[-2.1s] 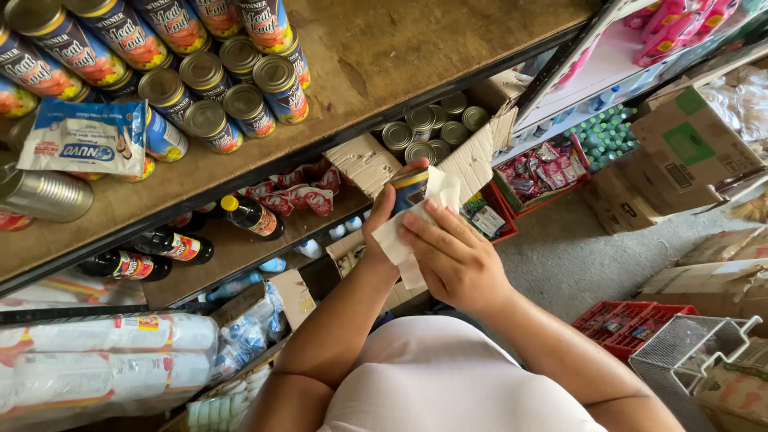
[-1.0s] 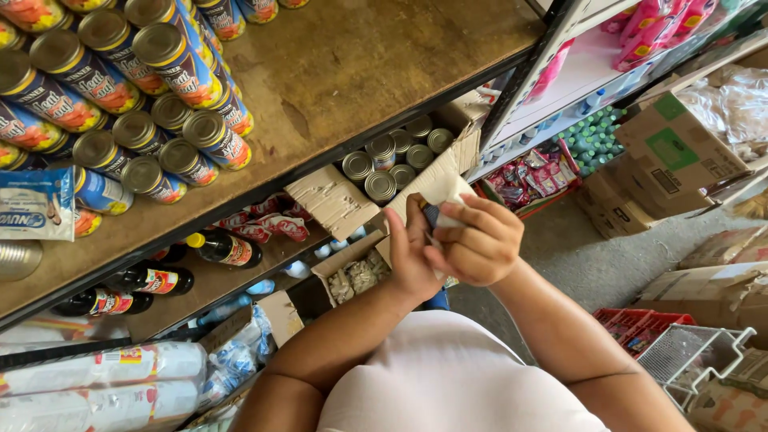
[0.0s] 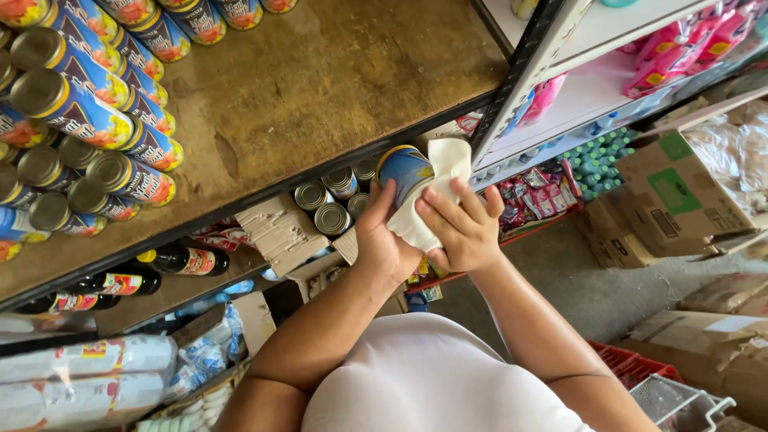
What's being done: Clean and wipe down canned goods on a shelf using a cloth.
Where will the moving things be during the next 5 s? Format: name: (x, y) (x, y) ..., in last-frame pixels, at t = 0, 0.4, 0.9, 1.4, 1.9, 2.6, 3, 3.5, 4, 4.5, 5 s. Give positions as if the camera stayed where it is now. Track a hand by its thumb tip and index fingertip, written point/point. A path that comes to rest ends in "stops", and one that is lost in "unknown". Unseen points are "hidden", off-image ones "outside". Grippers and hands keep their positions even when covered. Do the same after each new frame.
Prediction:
white wiping cloth: (434, 192) (419, 198) (396, 184) (312, 232) (246, 263) (261, 263) (289, 235) (289, 254) (280, 264) (359, 279) (448, 249)
blue-labelled meat loaf can: (406, 175) (399, 172) (362, 185) (277, 207) (194, 248) (217, 240) (252, 228) (248, 218) (264, 220) (306, 281) (332, 289)
left hand: (390, 175)/(389, 178) (372, 162)/(400, 179) (344, 187)/(348, 180) (245, 214)/(261, 210) (157, 243)/(180, 239) (186, 235)/(201, 238) (237, 239)/(246, 239) (204, 218)/(224, 211) (238, 230)/(265, 208) (339, 317)/(278, 278) (342, 306)/(312, 252)
right hand: (423, 257)/(413, 204) (418, 260)/(397, 213) (395, 233)/(387, 179) (299, 295)/(285, 256) (248, 322)/(235, 274) (259, 332)/(249, 278) (268, 322)/(267, 255) (268, 349)/(257, 274) (274, 315)/(267, 240) (370, 300)/(359, 250) (490, 235)/(465, 177)

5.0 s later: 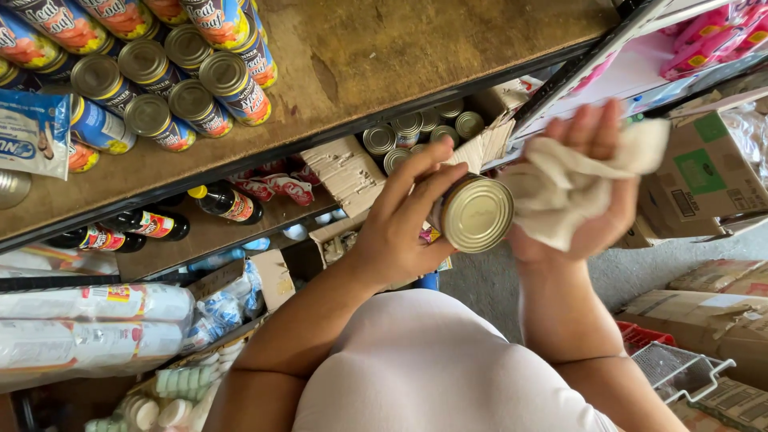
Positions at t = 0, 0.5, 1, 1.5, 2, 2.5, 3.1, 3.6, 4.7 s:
white wiping cloth: (576, 180) (464, 230) (527, 180) (558, 154) (542, 220) (568, 193) (590, 236) (595, 164) (680, 178)
blue-labelled meat loaf can: (468, 211) (459, 203) (511, 204) (525, 206) (536, 208) (546, 184) (578, 170) (560, 167) (516, 139)
left hand: (464, 232)/(463, 168) (476, 252)/(479, 174) (510, 194)/(530, 179) (561, 164)/(564, 155) (528, 236)/(538, 202) (571, 220)/(571, 152) (590, 215)/(593, 145) (584, 207)/(572, 140) (494, 128)/(536, 104)
right hand: (625, 164)/(613, 105) (514, 296)/(464, 204) (536, 261)/(570, 136) (577, 161)/(548, 124) (534, 228)/(560, 179) (554, 222)/(551, 170) (571, 235)/(564, 212) (572, 208)/(588, 148) (710, 174)/(699, 157)

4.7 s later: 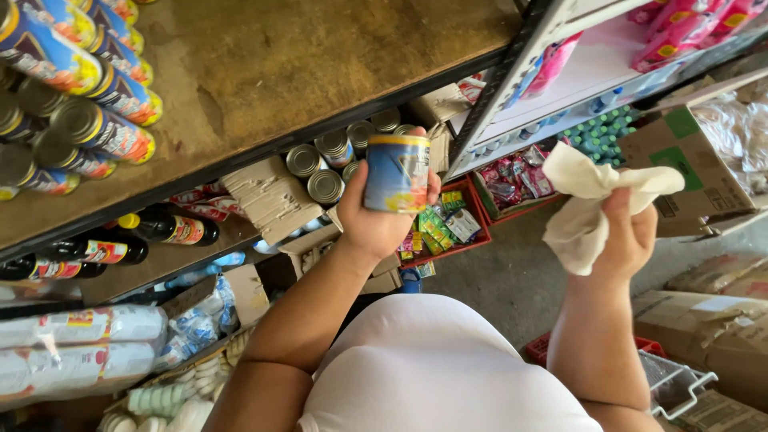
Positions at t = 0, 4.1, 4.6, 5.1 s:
white wiping cloth: (596, 202) (642, 215) (644, 211) (540, 212)
right hand: (626, 198)/(615, 178) (667, 205)/(649, 194) (668, 200)/(651, 188) (559, 208)/(515, 191)

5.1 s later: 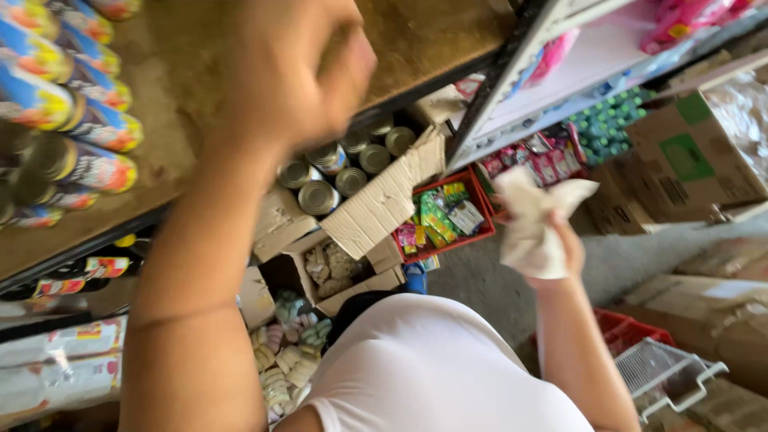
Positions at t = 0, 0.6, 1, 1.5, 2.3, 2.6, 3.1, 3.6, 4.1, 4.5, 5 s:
white wiping cloth: (536, 218) (426, 198) (423, 219) (447, 223) (457, 218) (477, 222) (492, 222) (501, 199) (549, 198) (547, 197) (522, 194)
blue-labelled meat loaf can: (326, 156) (326, 156) (326, 156) (326, 156) (326, 156) (326, 156) (326, 156) (326, 156) (321, 129) (340, 136) (376, 197)
left hand: (402, 111)/(391, 100) (380, 196)/(387, 198) (359, 209)/(374, 233) (438, 228)/(435, 210) (427, 214)/(422, 219) (439, 244)/(457, 216) (449, 211)/(483, 170) (391, 170)/(384, 141) (340, 139)/(306, 119) (349, 149)/(340, 108) (380, 213)/(338, 130)
right hand: (556, 216)/(511, 195) (491, 191)/(469, 197) (455, 198)/(456, 194) (459, 227)/(458, 216) (500, 177)/(496, 194) (537, 211)/(546, 221) (527, 186)/(500, 200) (498, 189)/(478, 199) (525, 200)/(509, 206) (485, 179)/(475, 186) (462, 170)/(462, 177)

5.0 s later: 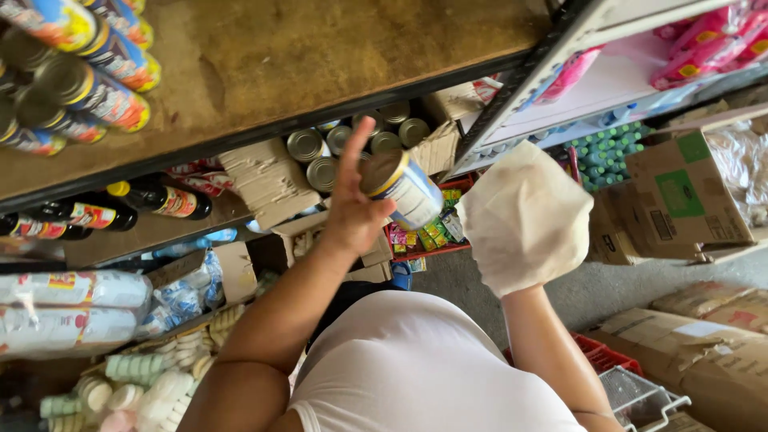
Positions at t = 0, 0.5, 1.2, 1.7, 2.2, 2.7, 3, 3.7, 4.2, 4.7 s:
white wiping cloth: (524, 218) (377, 246) (249, 308) (177, 311) (190, 306) (231, 292) (257, 278) (359, 252) (434, 232) (450, 227)
blue-labelled meat loaf can: (402, 190) (341, 236) (43, 324) outside outside (20, 310) (54, 295) (252, 253) (382, 191) (405, 187)
left hand: (399, 208)/(369, 123) (364, 222)/(371, 188) (186, 279)/(193, 237) (99, 276)/(127, 234) (124, 268)/(148, 227) (189, 268)/(202, 228) (185, 241)/(224, 200) (312, 213)/(337, 174) (396, 180)/(398, 144) (380, 168)/(413, 135)
right hand: (471, 187)/(469, 194) (379, 261)/(379, 217) (259, 333)/(250, 269) (179, 349)/(184, 264) (185, 346)/(202, 261) (217, 346)/(234, 256) (237, 349)/(252, 264) (335, 304)/(358, 214) (395, 289)/(404, 211) (412, 285)/(412, 211)

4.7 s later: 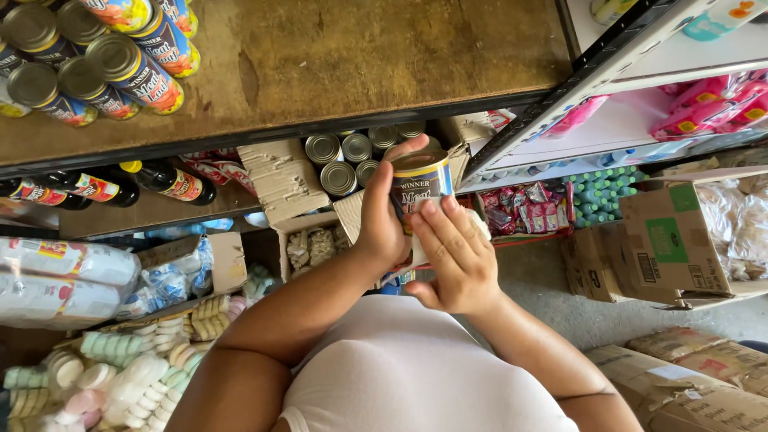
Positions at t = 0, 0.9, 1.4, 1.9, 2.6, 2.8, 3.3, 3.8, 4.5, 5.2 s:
white wiping cloth: (450, 234) (305, 245) (235, 244) (213, 251) (216, 281) (207, 271) (232, 272) (263, 273) (374, 233) (414, 222)
blue-labelled meat loaf can: (421, 185) (300, 201) (234, 211) (223, 221) (214, 219) (211, 224) (232, 224) (286, 209) (385, 186) (410, 183)
left hand: (391, 169)/(425, 142) (280, 190)/(308, 163) (218, 205)/(249, 166) (203, 210)/(234, 181) (200, 212)/(231, 183) (200, 215)/(235, 190) (223, 212)/(255, 192) (266, 200)/(291, 178) (349, 157)/(381, 183) (371, 153)/(407, 173)
right hand: (407, 287)/(415, 215) (283, 283)/(301, 206) (212, 275)/(236, 205) (195, 262)/(218, 202) (203, 298)/(225, 237) (190, 303)/(222, 231) (211, 293)/(245, 232) (252, 277)/(275, 225) (352, 262)/(410, 179) (395, 247)/(430, 178)

